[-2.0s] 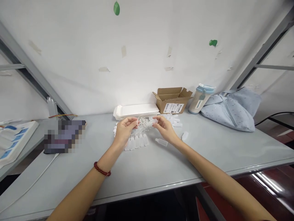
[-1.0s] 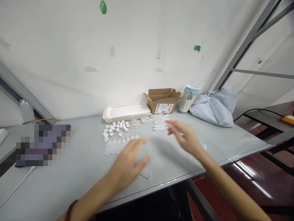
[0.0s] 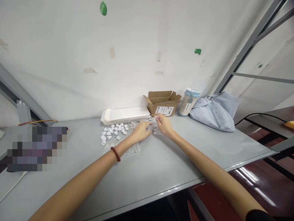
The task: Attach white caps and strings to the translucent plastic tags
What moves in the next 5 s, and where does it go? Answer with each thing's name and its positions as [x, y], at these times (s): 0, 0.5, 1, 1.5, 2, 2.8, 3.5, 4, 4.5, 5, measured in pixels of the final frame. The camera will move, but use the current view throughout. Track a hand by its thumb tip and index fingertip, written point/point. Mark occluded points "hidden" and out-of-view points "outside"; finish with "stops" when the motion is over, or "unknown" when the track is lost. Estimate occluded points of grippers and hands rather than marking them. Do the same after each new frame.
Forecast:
translucent plastic tag: [154, 122] [143, 132] [139, 136] [142, 137] [142, 138] [142, 138] [142, 143] stops
left hand: [151, 133]/[154, 127] [138, 139]/[140, 137] [137, 139]/[140, 136] [139, 142]/[143, 135] [142, 143]/[143, 133] [141, 141]/[143, 132] [142, 147]/[143, 134] [141, 148]/[142, 137] [141, 149]/[143, 138] [139, 138]/[138, 130]
right hand: [157, 119]/[154, 117] [146, 128]/[142, 127] [141, 134]/[139, 136] [142, 131]/[141, 136] [141, 132]/[140, 134] [142, 131]/[140, 133] [144, 138]/[146, 144] [143, 141]/[144, 146] [142, 142]/[143, 145] [143, 139]/[144, 143]

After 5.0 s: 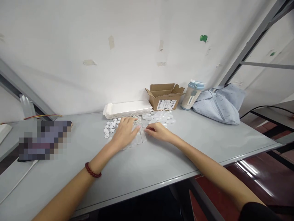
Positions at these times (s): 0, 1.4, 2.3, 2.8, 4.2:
thin white string: hidden [138, 112] [134, 119] [136, 121] hidden
left hand: [142, 130]/[141, 123] [142, 109]/[138, 108] [138, 122]/[136, 124] [142, 125]/[140, 124] [146, 135]/[151, 122]
right hand: [146, 131]/[147, 135] [155, 123]/[152, 121] [143, 130]/[141, 127] [144, 130]/[141, 126] [145, 126]/[148, 124]

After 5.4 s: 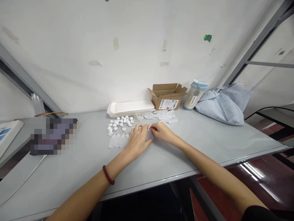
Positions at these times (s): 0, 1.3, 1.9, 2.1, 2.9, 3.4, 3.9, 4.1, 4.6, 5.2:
translucent plastic tag: hidden [163, 126] [162, 126] [161, 125] [158, 124] [149, 124] [148, 125] [147, 125] [145, 127] [147, 129]
thin white string: hidden hidden hidden hidden [142, 115] [142, 125] [143, 126] [143, 126] hidden hidden
left hand: [150, 139]/[150, 127] [148, 132]/[146, 127] [144, 121]/[145, 125] [146, 123]/[147, 126] [141, 113]/[139, 116] [142, 124]/[139, 129] [144, 126]/[141, 131] [144, 126]/[142, 130] [143, 124]/[145, 123] [148, 134]/[149, 123]
right hand: [154, 129]/[152, 134] [163, 119]/[159, 118] [162, 126]/[160, 124] [163, 127]/[160, 125] [159, 127]/[157, 124] [151, 127]/[150, 125] [150, 128]/[148, 125] [149, 129]/[146, 121] [147, 130]/[143, 123] [148, 127]/[144, 126]

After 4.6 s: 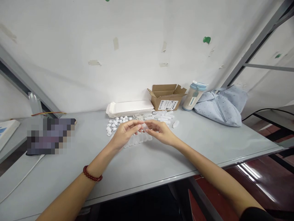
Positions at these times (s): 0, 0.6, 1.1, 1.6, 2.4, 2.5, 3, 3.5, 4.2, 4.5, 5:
translucent plastic tag: [144, 127] [146, 129] [154, 128] [153, 133] stops
translucent plastic tag: [176, 124] [176, 124] [176, 124] [176, 124] [176, 124] [176, 124] [176, 124] [182, 125] [166, 125] [164, 126] [152, 125]
thin white string: hidden hidden hidden hidden hidden hidden hidden hidden hidden [149, 112] [142, 123]
left hand: [142, 125]/[144, 123] [147, 134]/[149, 123] [156, 133]/[157, 124] [154, 137]/[154, 131] [154, 139]/[153, 133] [154, 139]/[153, 133] [154, 139]/[152, 132] [138, 121]/[140, 121] [151, 117]/[151, 119] [146, 112]/[148, 114] [140, 125]/[141, 126]
right hand: [146, 130]/[142, 124] [147, 127]/[144, 126] [154, 125]/[155, 131] [154, 132]/[155, 135] [153, 133]/[155, 135] [153, 133]/[155, 135] [155, 131]/[157, 134] [186, 132]/[179, 125] [170, 129]/[168, 125] [162, 133]/[163, 131] [154, 129]/[154, 128]

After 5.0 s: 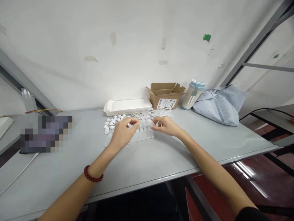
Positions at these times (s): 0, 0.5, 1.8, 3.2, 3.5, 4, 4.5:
translucent plastic tag: [150, 123] [144, 128] [146, 127] [145, 124] [151, 125] [156, 127] [155, 131]
left hand: [137, 124]/[139, 125] [139, 127]/[141, 128] [146, 125]/[146, 126] [146, 128]/[148, 117] [152, 130]/[155, 118] [158, 132]/[157, 117] [156, 136]/[156, 122]
right hand: [152, 128]/[152, 126] [149, 130]/[148, 129] [143, 133]/[142, 124] [146, 126]/[148, 121] [150, 121]/[150, 120] [156, 118]/[158, 125] [156, 129]/[157, 131]

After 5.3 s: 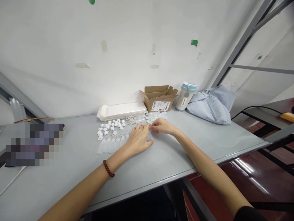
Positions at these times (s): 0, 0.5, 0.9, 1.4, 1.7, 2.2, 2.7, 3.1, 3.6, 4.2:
translucent plastic tag: hidden [150, 122] [150, 122] [141, 126] [135, 129] [136, 135] [137, 137] [136, 132] [136, 132] [139, 131]
left hand: [153, 141]/[152, 127] [128, 125]/[127, 128] [128, 124]/[128, 127] [127, 127]/[125, 129] [130, 129]/[130, 130] [134, 131]/[135, 132] [134, 135]/[135, 136] [132, 131]/[132, 122] [138, 132]/[138, 134] [140, 138]/[143, 128]
right hand: [149, 128]/[152, 132] [151, 123]/[150, 123] [152, 124]/[151, 121] [143, 127]/[141, 122] [139, 133]/[135, 128] [135, 140]/[133, 132] [134, 140]/[132, 135] [137, 136]/[134, 128] [137, 137]/[137, 129] [138, 130]/[140, 126]

